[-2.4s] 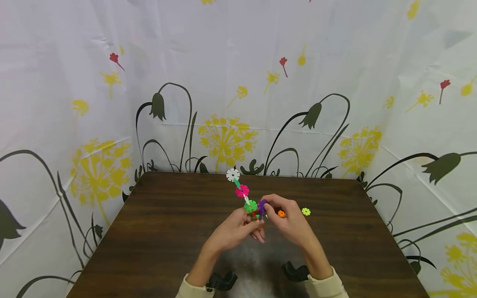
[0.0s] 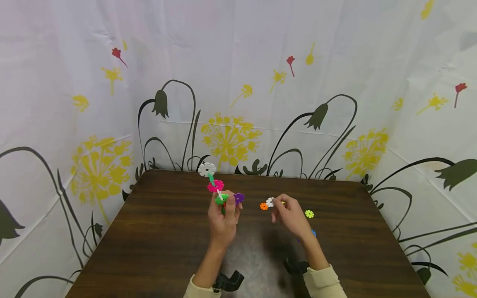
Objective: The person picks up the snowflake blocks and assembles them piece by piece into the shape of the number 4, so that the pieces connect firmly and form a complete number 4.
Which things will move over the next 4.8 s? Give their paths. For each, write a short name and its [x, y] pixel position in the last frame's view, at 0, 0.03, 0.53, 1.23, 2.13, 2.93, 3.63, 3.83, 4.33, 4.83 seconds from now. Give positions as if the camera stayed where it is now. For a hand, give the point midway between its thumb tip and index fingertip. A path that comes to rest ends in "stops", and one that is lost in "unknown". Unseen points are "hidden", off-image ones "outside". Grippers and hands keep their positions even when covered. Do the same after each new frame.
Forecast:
multicolored snowflake block assembly: [221, 199] [222, 199] [236, 201] [244, 206] [216, 192] [211, 187] [222, 192] [225, 192] [229, 194] [234, 194]
purple snowflake block: [238, 198] [240, 198] [252, 203] [258, 209] [231, 196] [227, 193] [237, 198] [239, 198] [243, 201] [247, 201]
white snowflake block: [271, 202] [270, 201] [264, 197] [266, 206] [237, 191] [233, 188] [244, 193] [246, 195] [251, 198] [255, 199]
dark orange snowflake block: [264, 206] [264, 206] [264, 206] [264, 206] [264, 206] [263, 208] [262, 189] [260, 190] [262, 192] [267, 194]
left hand: [225, 195] [225, 195] [238, 200] [245, 207] [219, 191] [214, 189] [224, 194] [226, 195] [230, 198] [234, 198]
right hand: [263, 202] [262, 201] [258, 198] [259, 206] [256, 203] [258, 206] [255, 188] [254, 189] [256, 191] [260, 194]

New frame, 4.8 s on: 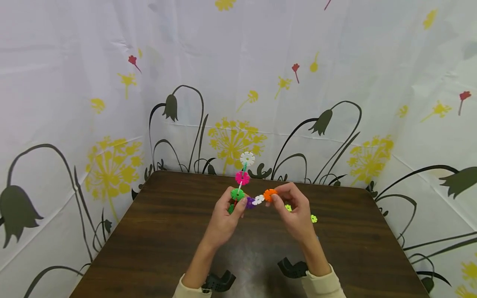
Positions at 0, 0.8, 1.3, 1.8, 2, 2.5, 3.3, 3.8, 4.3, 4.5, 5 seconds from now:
dark orange snowflake block: [270, 195] [268, 195] [260, 193] [258, 190] [260, 190] [262, 192] [268, 198] [268, 201] [267, 204] stops
light orange snowflake block: hidden hidden [287, 217] [289, 217] [287, 220] [284, 207] [281, 196] [279, 197] [277, 201] stops
right hand: [263, 195] [261, 196] [274, 206] [279, 217] [279, 218] [277, 208] [275, 196] [273, 198] [270, 202] stops

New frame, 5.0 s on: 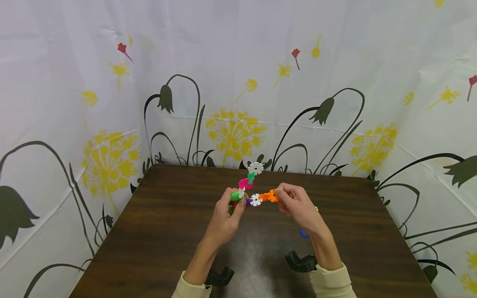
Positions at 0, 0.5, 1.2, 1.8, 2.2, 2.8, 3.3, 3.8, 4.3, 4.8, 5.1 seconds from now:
multicolored snowflake block assembly: [238, 195] [237, 191] [235, 188] [230, 189] [229, 191] [229, 195] [236, 196] [236, 194] [235, 195] [238, 198] [240, 199]
dark orange snowflake block: [265, 197] [264, 194] [264, 189] [261, 190] [261, 191] [262, 191] [270, 190] [269, 189] [269, 193] [272, 197] [274, 199]
light orange snowflake block: [273, 195] [273, 193] [274, 186] [273, 187] [273, 188] [273, 188] [281, 186] [281, 186] [280, 191] [283, 195] [285, 198]
purple snowflake block: hidden hidden hidden hidden [296, 204] [294, 207] [294, 207] [291, 187] [293, 185] [296, 192] [297, 193]
left hand: [236, 198] [226, 191] [224, 188] [218, 188] [218, 189] [220, 191] [241, 194] [240, 192] [238, 196] [241, 198] [243, 199]
right hand: [267, 196] [267, 194] [277, 187] [285, 199] [285, 201] [286, 205] [286, 204] [284, 186] [286, 185] [290, 191] [291, 192]

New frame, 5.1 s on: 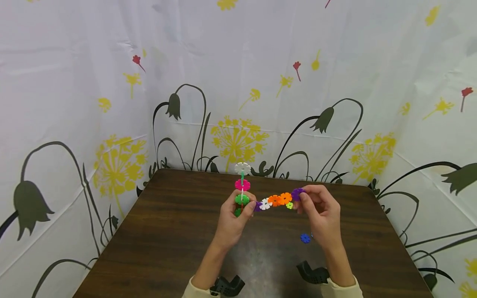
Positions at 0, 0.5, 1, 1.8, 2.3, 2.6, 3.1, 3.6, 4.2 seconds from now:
multicolored snowflake block assembly: [242, 199] [248, 197] [245, 197] [248, 210] [248, 214] [245, 212] stops
purple snowflake block: [258, 206] [261, 206] [257, 208] [261, 219] [262, 219] [259, 215] stops
dark orange snowflake block: [275, 200] [277, 199] [273, 202] [273, 203] [271, 204] [268, 199] [263, 196] stops
light orange snowflake block: [285, 199] [288, 198] [284, 201] [280, 198] [277, 199] [272, 193] [268, 189] stops
purple snowflake block: [297, 195] [297, 194] [292, 197] [286, 192] [284, 192] [278, 185] [271, 182] stops
dark blue snowflake block: [306, 238] [306, 238] [306, 238] [306, 238] [306, 238] [306, 238] [305, 236] [301, 238] [289, 211]
left hand: [245, 200] [251, 199] [249, 201] [257, 207] [257, 203] [253, 201] [251, 198] stops
right hand: [291, 193] [289, 194] [283, 199] [275, 191] [283, 193] [287, 217] [294, 234] [292, 232] [283, 212]

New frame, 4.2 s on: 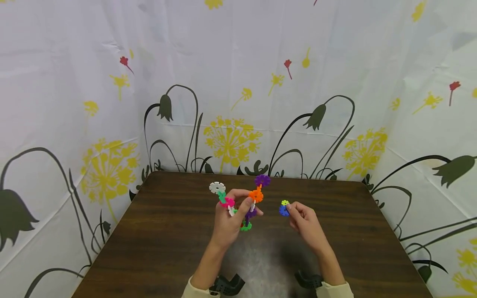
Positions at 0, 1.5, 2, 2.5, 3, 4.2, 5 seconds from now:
light orange snowflake block: [259, 189] [265, 196] [264, 192] [253, 189] [253, 189] [262, 193] [258, 196]
purple snowflake block: [262, 180] [269, 191] [267, 184] [256, 181] [255, 180] [264, 185] [260, 188]
dark blue snowflake block: [284, 210] [271, 204] [269, 203] [260, 202] [261, 202] [271, 207] [269, 214]
light blue snowflake block: [310, 232] [310, 232] [310, 232] [311, 232] [312, 233] [302, 217] [279, 215]
right hand: [278, 211] [264, 204] [269, 205] [292, 218] [300, 229] [295, 216] [272, 215]

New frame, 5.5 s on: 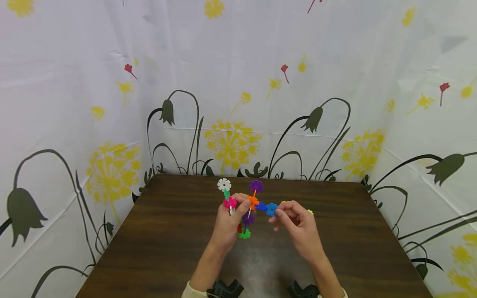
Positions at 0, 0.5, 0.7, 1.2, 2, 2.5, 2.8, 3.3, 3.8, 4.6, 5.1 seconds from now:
multicolored snowflake block assembly: [238, 216] [233, 215] [234, 216] [232, 218] [229, 215] [226, 214] [227, 216] [225, 217] [229, 218] [229, 220] [225, 218]
purple snowflake block: [248, 219] [243, 216] [243, 218] [240, 224] [237, 224] [235, 223] [236, 226] [233, 231] [236, 233] [236, 234] [232, 234]
white snowflake block: [250, 211] [245, 209] [245, 211] [245, 216] [244, 215] [242, 215] [244, 218] [240, 225] [242, 227] [243, 229] [238, 227]
dark orange snowflake block: [253, 202] [248, 199] [250, 201] [250, 208] [249, 206] [248, 205] [250, 209] [249, 218] [252, 221] [252, 223] [248, 220]
light orange snowflake block: [255, 194] [251, 191] [253, 193] [256, 200] [255, 200] [254, 199] [258, 204] [257, 213] [261, 216] [261, 218] [255, 214]
purple snowflake block: [256, 186] [254, 185] [255, 186] [260, 194] [261, 194] [259, 193] [264, 198] [264, 209] [268, 212] [268, 214] [262, 210]
dark blue snowflake block: [262, 206] [257, 205] [257, 207] [258, 214] [256, 212] [254, 212] [256, 217] [254, 229] [257, 231] [256, 233] [251, 232]
light blue snowflake block: [272, 209] [265, 209] [263, 211] [263, 219] [261, 215] [258, 216] [258, 222] [255, 237] [259, 239] [257, 242] [254, 241]
neon yellow snowflake block: [310, 213] [310, 213] [310, 213] [310, 213] [307, 215] [292, 209] [273, 198] [243, 203] [242, 209] [240, 214] [235, 211]
left hand: [240, 202] [237, 199] [238, 199] [238, 209] [236, 208] [235, 208] [237, 212] [234, 216] [238, 218] [240, 219] [234, 219]
right hand: [267, 211] [260, 211] [263, 208] [293, 208] [301, 214] [287, 208] [268, 197] [242, 199] [239, 205] [238, 211] [236, 216]

